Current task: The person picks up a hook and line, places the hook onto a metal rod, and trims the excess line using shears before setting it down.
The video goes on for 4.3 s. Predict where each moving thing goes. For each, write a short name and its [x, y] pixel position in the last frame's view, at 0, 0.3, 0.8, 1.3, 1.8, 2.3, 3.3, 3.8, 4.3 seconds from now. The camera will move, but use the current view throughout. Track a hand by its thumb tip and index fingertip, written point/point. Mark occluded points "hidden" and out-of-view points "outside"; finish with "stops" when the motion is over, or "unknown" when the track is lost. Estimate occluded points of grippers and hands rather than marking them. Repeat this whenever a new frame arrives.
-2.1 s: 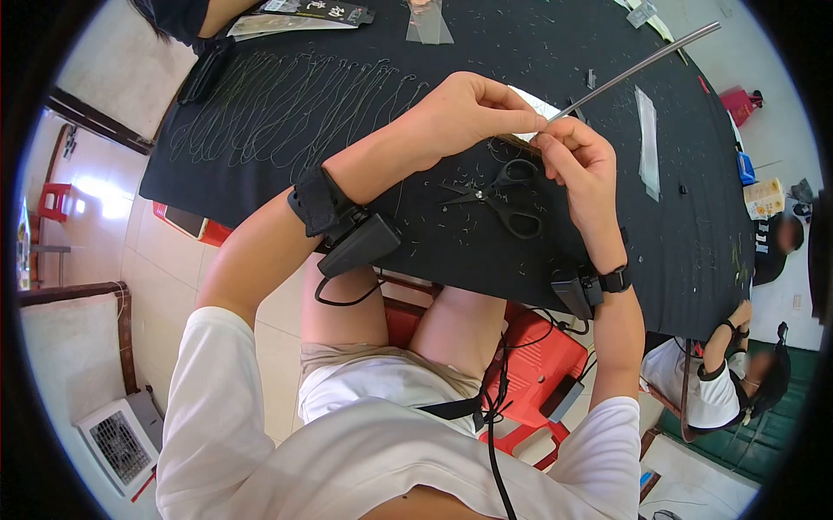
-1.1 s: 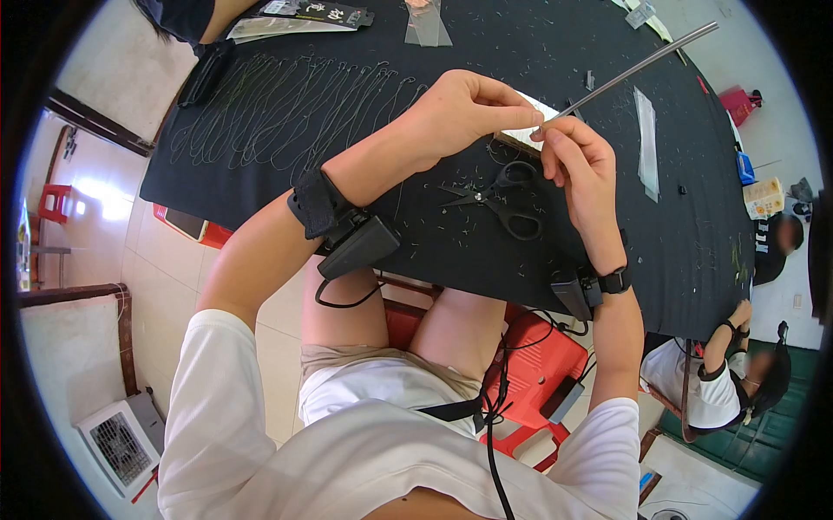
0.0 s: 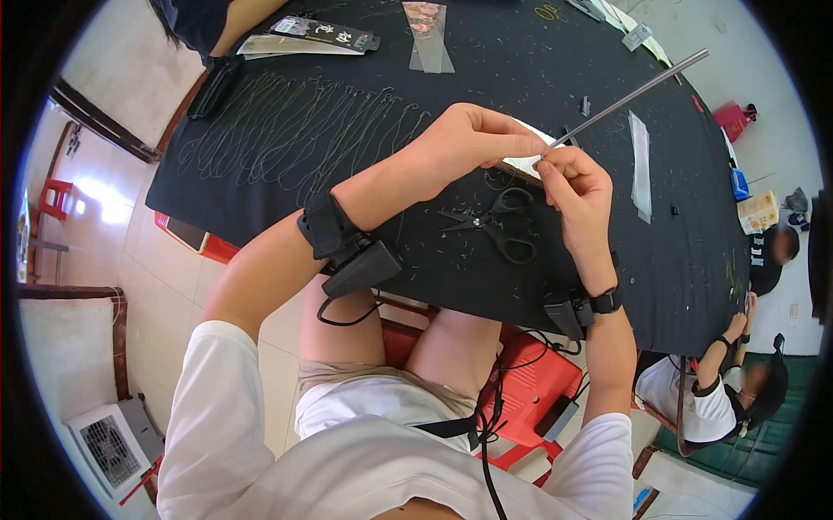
fishing hook with dark line: [541, 156] [542, 157] [519, 180] [491, 229] [486, 238] [529, 203] [541, 162] [526, 192] [505, 216]
left hand: [537, 143]/[543, 151] [532, 142]/[537, 146] [514, 108]/[547, 92] [507, 98]/[496, 66] [484, 75]/[470, 42] [455, 55]/[440, 22] [450, 35]/[470, 35] [411, 47]/[471, 20] [455, 44]/[485, 34]
right hand: [543, 166]/[539, 164] [543, 166]/[540, 166] [525, 185]/[525, 183] [502, 237]/[503, 234] [497, 251]/[498, 245] [534, 203]/[534, 202] [545, 173]/[544, 175] [531, 192]/[533, 193] [512, 223]/[514, 221]

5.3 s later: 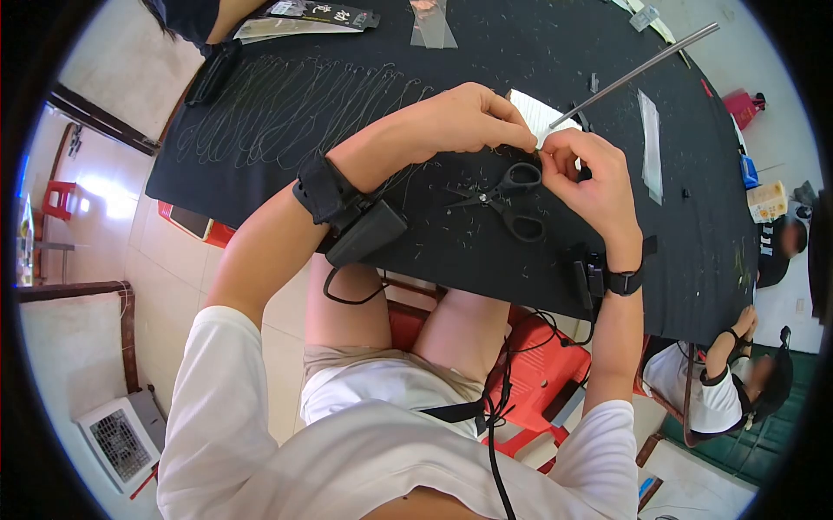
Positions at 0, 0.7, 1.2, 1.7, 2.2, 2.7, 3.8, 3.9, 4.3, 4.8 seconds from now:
fishing hook with dark line: [539, 148] [538, 142] [537, 140] [542, 130] [540, 134] [541, 141] [542, 131] stops
left hand: [526, 143]/[526, 148] [529, 138]/[528, 142] [530, 137]/[529, 141] [529, 125]/[527, 127] [534, 132]/[531, 135] [535, 136]/[532, 139] [533, 131]/[532, 127] [534, 131]/[532, 128] [530, 126]/[528, 125] [532, 124]/[529, 124]
right hand: [548, 164]/[554, 154] [548, 153]/[551, 143] [545, 151]/[548, 141] [549, 149]/[555, 141] [545, 148]/[548, 135] [545, 152]/[546, 139] [550, 138]/[547, 138] [551, 138]/[548, 138] [551, 134]/[545, 134] [552, 133]/[546, 130]

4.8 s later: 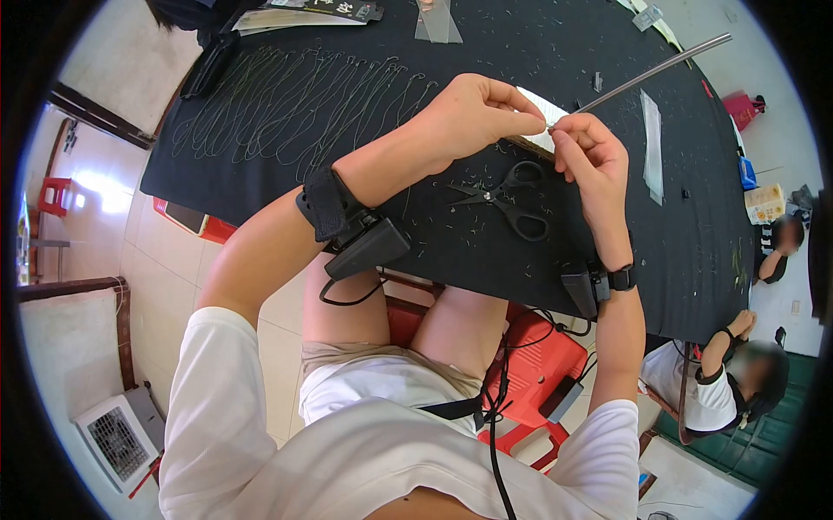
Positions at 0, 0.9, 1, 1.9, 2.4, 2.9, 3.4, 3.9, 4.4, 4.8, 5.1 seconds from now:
fishing hook with dark line: [549, 129] [551, 129] [551, 130] [534, 117] [554, 111] [541, 93] [527, 78] stops
pliers with black and blue handles: [579, 108] [579, 108] [579, 108] [579, 108] [598, 141] [647, 185] [568, 126] stops
left hand: [540, 124]/[537, 123] [539, 124]/[537, 129] [539, 125]/[537, 132] [525, 114]/[521, 117] [551, 109]/[542, 110] [534, 93]/[528, 93] [519, 75]/[511, 80] stops
right hand: [560, 134]/[554, 130] [559, 137]/[555, 134] [559, 138]/[555, 135] [609, 136]/[607, 126] [591, 169]/[605, 162] [684, 223]/[648, 223] [570, 187]/[593, 176] [571, 184]/[591, 174] stops

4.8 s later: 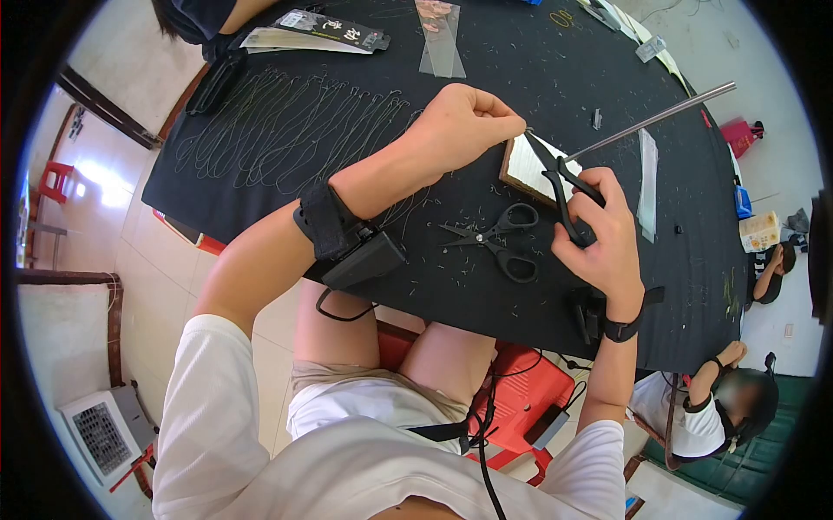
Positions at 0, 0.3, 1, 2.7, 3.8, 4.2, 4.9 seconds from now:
fishing hook with dark line: [527, 127] [526, 129] [528, 129] hidden [539, 123] [549, 149] [554, 176]
pliers with black and blue handles: [561, 175] [560, 174] [562, 178] [567, 175] [621, 205] [616, 198] [611, 211]
right hand: [564, 228]/[582, 219] [565, 226]/[582, 217] [571, 231]/[589, 220] [567, 225]/[585, 216] [630, 244]/[641, 236] [609, 215]/[624, 221] [565, 196]/[567, 178]

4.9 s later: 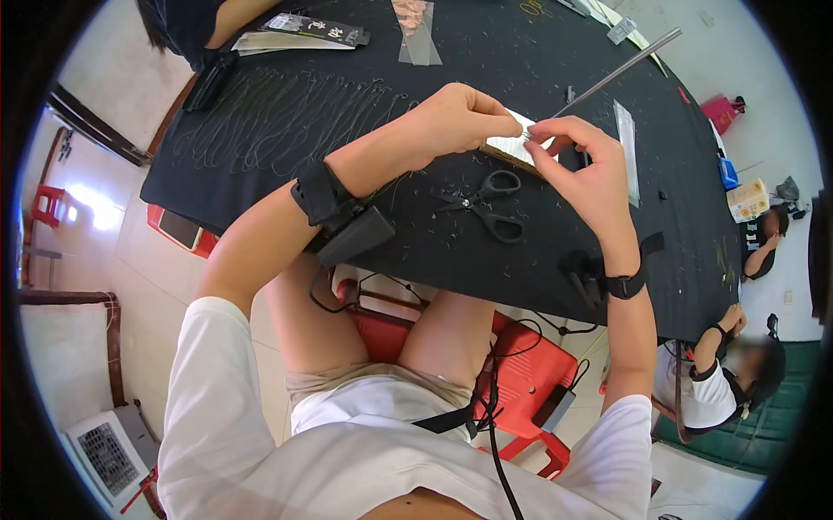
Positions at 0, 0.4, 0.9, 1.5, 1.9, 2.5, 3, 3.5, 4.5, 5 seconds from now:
fishing hook with dark line: [526, 133] [527, 134] [528, 135] [501, 85] [491, 71] [498, 78] [498, 80] stops
black scissors: [479, 204] [479, 204] [479, 204] [478, 201] [518, 170] [549, 144] [528, 133] stops
right hand: [538, 149]/[538, 132] [543, 139]/[542, 130] [540, 144]/[540, 137] [509, 226]/[508, 186] [533, 199]/[530, 162] [530, 157]/[544, 140] [529, 162]/[542, 150] [531, 158]/[544, 151] [529, 160]/[543, 163] [526, 164]/[540, 169]

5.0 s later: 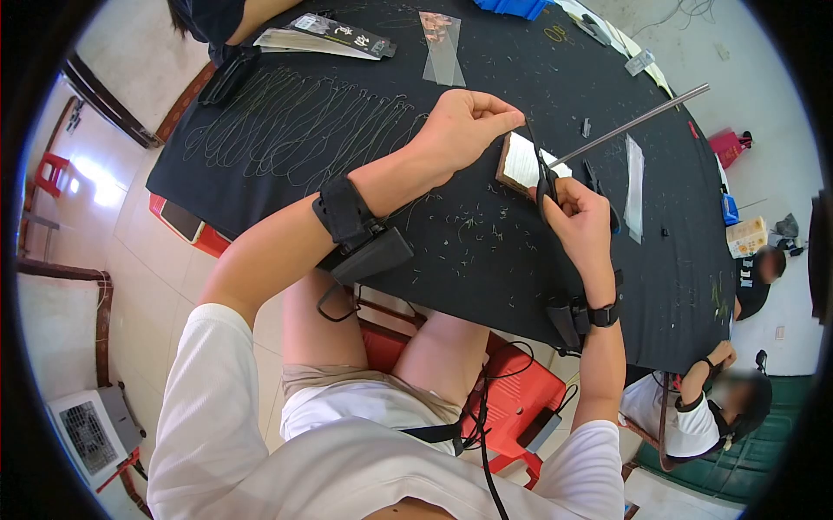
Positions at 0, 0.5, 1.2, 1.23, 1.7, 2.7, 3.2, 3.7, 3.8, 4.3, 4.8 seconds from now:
fishing hook with dark line: [527, 118] [527, 123] [529, 123] [529, 123] [528, 123] [515, 119] stops
black scissors: [543, 170] [543, 174] [543, 175] [543, 175] [542, 174] [538, 171] [516, 175] stops
left hand: [520, 119]/[517, 118] [522, 123]/[519, 123] [525, 124]/[522, 121] [525, 123]/[522, 120] [524, 123]/[519, 122] [511, 119]/[504, 120] [503, 121]/[493, 121] stops
right hand: [541, 199]/[554, 205] [538, 198]/[553, 210] [539, 199]/[558, 214] [539, 199]/[559, 213] [537, 199]/[552, 209] [543, 194]/[558, 184] [652, 221]/[656, 198] [745, 426]/[802, 328] [739, 432]/[796, 338] [727, 387]/[769, 316] [677, 230]/[681, 179]

